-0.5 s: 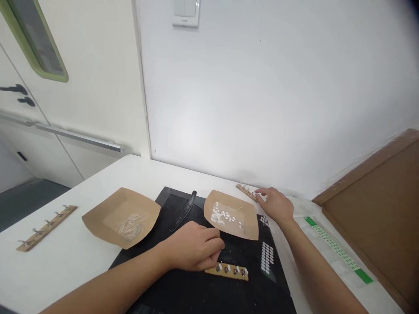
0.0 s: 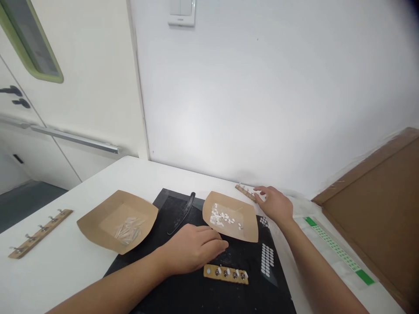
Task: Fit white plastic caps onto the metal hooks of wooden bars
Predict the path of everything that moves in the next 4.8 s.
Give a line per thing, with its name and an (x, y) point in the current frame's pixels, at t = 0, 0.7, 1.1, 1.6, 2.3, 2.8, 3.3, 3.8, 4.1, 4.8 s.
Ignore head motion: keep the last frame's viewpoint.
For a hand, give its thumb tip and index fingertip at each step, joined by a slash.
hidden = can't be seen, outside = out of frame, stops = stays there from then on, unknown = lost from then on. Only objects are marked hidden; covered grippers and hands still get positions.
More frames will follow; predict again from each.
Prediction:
small metal hook: hidden (231, 246) (236, 258) (237, 260) (238, 263) (234, 263) (236, 263) (235, 261) (235, 262) hidden
small white plastic cap: hidden (228, 243) (232, 252) (231, 256) hidden hidden hidden (233, 260) stops
left hand: (223, 250)/(226, 246) (224, 245)/(228, 245) (230, 255)/(231, 253) (229, 262)/(232, 256) (228, 259)/(235, 259) (228, 261)/(237, 256) (228, 259)/(237, 257) (227, 262)/(237, 260) (225, 264)/(236, 262) (228, 265)/(233, 263)
right hand: (257, 193)/(256, 191) (235, 250)/(232, 243) (235, 260)/(230, 257) (239, 258)/(235, 260) (238, 260)/(236, 265) (236, 261)/(236, 269) (238, 261)/(235, 269) stops

